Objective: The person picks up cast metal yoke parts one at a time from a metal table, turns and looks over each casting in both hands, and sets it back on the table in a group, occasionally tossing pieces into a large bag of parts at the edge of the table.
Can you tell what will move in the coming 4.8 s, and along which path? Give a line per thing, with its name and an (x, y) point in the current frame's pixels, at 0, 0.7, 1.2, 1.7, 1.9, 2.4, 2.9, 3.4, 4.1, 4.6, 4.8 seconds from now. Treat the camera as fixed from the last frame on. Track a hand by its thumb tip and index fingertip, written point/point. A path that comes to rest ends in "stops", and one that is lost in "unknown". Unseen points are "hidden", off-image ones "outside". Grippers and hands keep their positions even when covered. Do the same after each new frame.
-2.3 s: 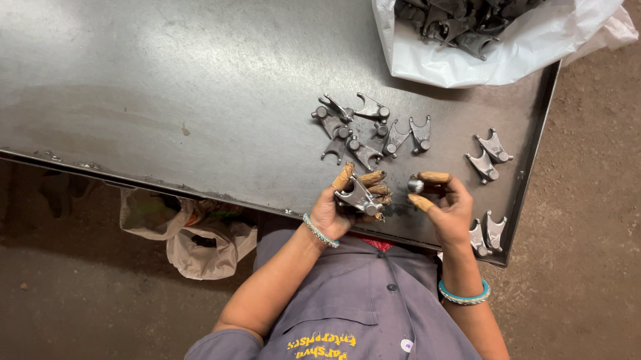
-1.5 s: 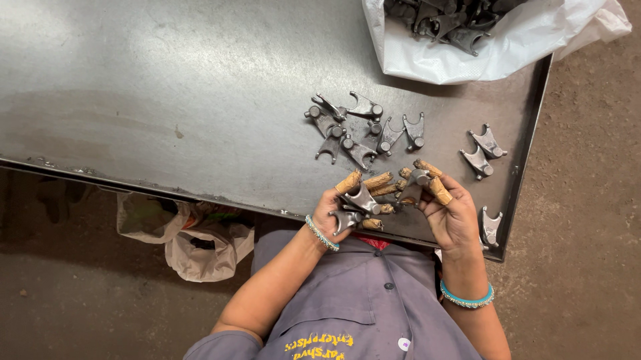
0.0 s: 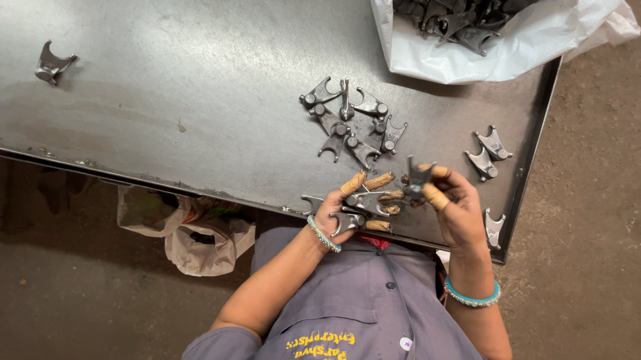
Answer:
bunch of cast metal yokes: (359, 211) (393, 129) hidden hidden hidden hidden hidden hidden hidden hidden hidden
cast metal yoke: (393, 137) (393, 135) (394, 133) (401, 149) (401, 149) (403, 179) (411, 181) (375, 182) (287, 154) (309, 168) (322, 168)
cast metal yoke: hidden hidden hidden hidden hidden hidden (383, 150) (383, 150) (383, 150) (421, 183) (432, 184)
cast metal yoke: (314, 204) (314, 204) (314, 204) (314, 204) (314, 204) (314, 204) (324, 206) (342, 198) (366, 188) stops
left hand: (355, 181)/(385, 182) (376, 79)/(423, 84) outside unknown
right hand: (426, 191)/(422, 171) (391, 173)/(402, 144) (373, 161)/(380, 144) (394, 181)/(407, 165) (383, 170)/(399, 144) (413, 204)/(417, 183) (437, 188)/(417, 180) (401, 179)/(391, 171) (405, 195)/(426, 170) (429, 188)/(432, 180) (454, 186)/(441, 184)

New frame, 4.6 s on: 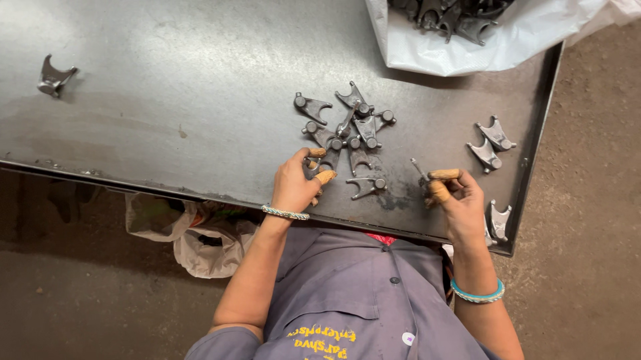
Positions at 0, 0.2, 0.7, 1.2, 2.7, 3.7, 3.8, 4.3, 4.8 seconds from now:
cast metal yoke: (311, 168) (323, 167) hidden hidden hidden hidden hidden hidden hidden
cast metal yoke: (424, 178) (435, 178) (400, 182) (319, 178) hidden hidden hidden hidden hidden
cast metal yoke: (368, 186) (368, 186) (368, 186) (368, 186) (312, 167) hidden hidden hidden hidden
cast metal yoke: hidden hidden hidden hidden (360, 162) (360, 162) (364, 164) (382, 175) (415, 184)
bunch of cast metal yokes: hidden hidden hidden hidden hidden (357, 202) (349, 199) (333, 199) (352, 200)
left hand: (331, 174)/(321, 154) (341, 176)/(334, 153) (347, 165)/(363, 166) (309, 154)/(325, 152) (331, 171)/(327, 144) (355, 182)/(367, 181) (345, 177)/(355, 175) (337, 182)/(343, 168) (359, 182)/(365, 169)
right hand: (432, 182)/(435, 174) (458, 179)/(445, 177) (419, 190)/(415, 183) (371, 197)/(379, 175) (381, 186)/(397, 170) (385, 172)/(389, 155) (373, 173)/(378, 144) (384, 184)/(397, 162) (432, 182)/(427, 162)

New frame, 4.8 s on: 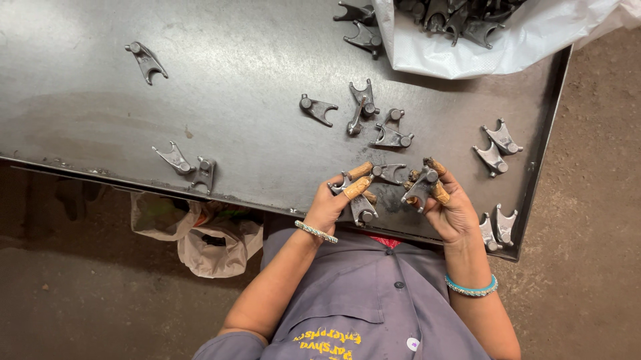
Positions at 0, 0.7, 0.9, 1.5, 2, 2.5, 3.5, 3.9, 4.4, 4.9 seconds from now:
cast metal yoke: (147, 61) (147, 61) (147, 61) (147, 61) (147, 61) (147, 61) (147, 61) (147, 61) (192, 29) hidden
cast metal yoke: (421, 187) (414, 189) (406, 189) (400, 193) (389, 197) (403, 192) hidden hidden hidden hidden
bunch of cast metal yokes: (357, 202) (371, 213) (374, 214) (373, 215) (338, 197) (359, 195) hidden hidden hidden hidden
shiny cast metal yoke: (174, 159) (174, 159) (174, 159) (174, 159) (174, 159) (174, 159) (170, 162) (249, 135) (290, 124) (290, 124)
cast metal yoke: (204, 175) (204, 175) (204, 175) (204, 175) (204, 175) (204, 175) (199, 175) (251, 148) (326, 135) (326, 135)
cast metal yoke: (355, 13) (355, 13) (355, 13) (355, 13) (355, 13) (355, 13) (355, 13) (355, 13) (355, 13) (366, 20)
left hand: (363, 185)/(370, 171) (371, 179)/(387, 196) (376, 179)/(392, 195) (376, 179)/(389, 196) (330, 162)/(350, 178) (357, 157)/(372, 171) (225, 184)/(148, 141) (269, 161)/(239, 118) (237, 34)/outside (383, 36)/(376, 6)
right hand: (437, 185)/(432, 165) (430, 186)/(423, 162) (421, 186)/(412, 181) (403, 196)/(401, 195) (377, 210)/(399, 186) (418, 207)/(421, 182) (378, 154)/(383, 101) (382, 151)/(376, 103) (385, 149)/(375, 101) (379, 150)/(374, 101)

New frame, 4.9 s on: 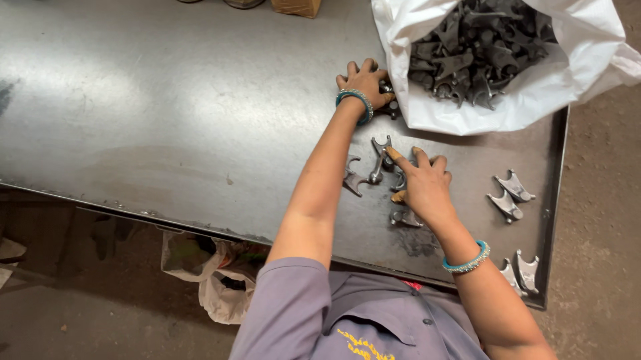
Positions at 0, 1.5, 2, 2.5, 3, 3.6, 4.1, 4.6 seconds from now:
cast metal yoke: (406, 218) (406, 218) (406, 218) (406, 218) (406, 218) (406, 218) (420, 224) (437, 232)
cast metal yoke: hidden (435, 228) (432, 228) (367, 228) (378, 228) (359, 217) (369, 219) (383, 226)
cast metal yoke: hidden (421, 202) (421, 202) (420, 207) (433, 220) (509, 192) stops
left hand: (398, 100)/(392, 77) (390, 222)/(384, 211) (401, 229)/(407, 219) (392, 234)/(388, 220) (386, 235)/(386, 218) (372, 219)/(368, 200) (375, 224)/(371, 205) (402, 233)/(404, 217)
right hand: (398, 197)/(392, 154) (444, 235)/(445, 230) (458, 227)/(444, 229) (428, 215)/(425, 190) (437, 233)/(457, 214) (498, 206)/(515, 201) (420, 232)/(425, 216) (458, 233)/(459, 211)

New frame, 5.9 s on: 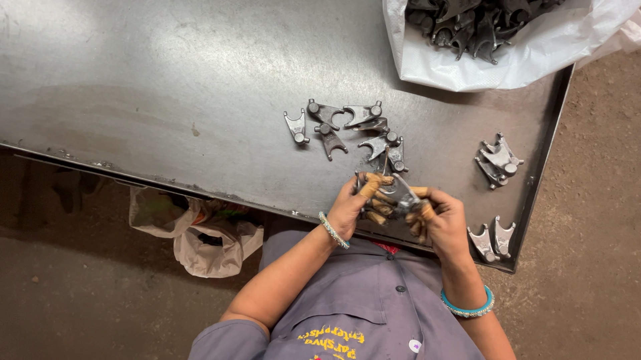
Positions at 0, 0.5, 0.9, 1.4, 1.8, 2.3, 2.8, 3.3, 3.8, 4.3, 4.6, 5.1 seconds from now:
shiny cast metal yoke: (296, 127) (296, 127) (301, 127) (346, 153) stops
cast metal yoke: (401, 195) (289, 160) (285, 147) (344, 177) (352, 182) (344, 202) (329, 194) (336, 197) (373, 166) hidden hidden hidden
cast metal yoke: (396, 156) (397, 164) (409, 185) (420, 186) (428, 185) (363, 199) (343, 193) (352, 196) (383, 164) hidden hidden hidden
cast metal yoke: hidden (381, 165) (381, 165) (381, 165) (381, 165) (381, 165) (394, 170) (411, 174) (422, 165) (523, 91) (486, 131) (536, 138)
cast metal yoke: hidden hidden hidden hidden hidden (327, 48) (327, 48) (327, 48) (327, 48) (327, 48) (336, 63) (350, 85)
left hand: (375, 181)/(386, 180) (317, 156)/(301, 130) (304, 151)/(295, 128) (361, 182)/(361, 162) (376, 186)/(377, 173) (344, 162)/(381, 178) (321, 159)/(355, 169) (334, 165)/(364, 172) (374, 119)/(399, 130) outside (362, 13)/outside (389, 41)/outside
right hand: (418, 201)/(408, 194) (388, 183)/(401, 167) (402, 194)/(427, 186) (426, 195)/(438, 185) (446, 185)/(435, 184) (399, 186)/(409, 169) (392, 184)/(414, 158) (437, 179)/(418, 172) (459, 158)/(435, 162) (555, 86)/(529, 88) (520, 139)/(497, 144) (550, 146)/(542, 136)

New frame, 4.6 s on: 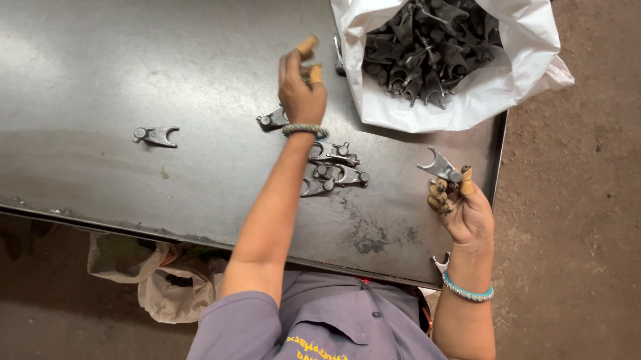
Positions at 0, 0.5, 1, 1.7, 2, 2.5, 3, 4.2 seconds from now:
cast metal yoke: (441, 167) (483, 174) (447, 169) (439, 166) stops
cast metal yoke: (156, 136) (156, 136) (156, 136) (157, 135) (205, 133) (289, 160) (298, 172) (298, 172)
cast metal yoke: (303, 108) (317, 127) (330, 144) hidden hidden hidden hidden hidden
cast metal yoke: (339, 60) (337, 71) (348, 137) (370, 178) (406, 166) (401, 206) (397, 216) (307, 222)
cast metal yoke: (351, 177) (351, 177) (351, 177) (351, 177) (351, 177) (351, 177) (351, 177) (376, 227)
left hand: (325, 65)/(314, 44) (351, 88)/(341, 37) (335, 152)/(343, 129) (189, 135)/(127, 120) (241, 133)/(201, 108) (313, 170)/(296, 145) (339, 216)/(329, 195) (319, 227)/(305, 210)
right hand: (470, 174)/(452, 178) (495, 180)/(488, 171) (448, 182)/(453, 175) (372, 191)/(378, 180) (401, 176)/(411, 173) (399, 215)/(420, 207) (417, 217)/(407, 213) (377, 229)/(388, 214)

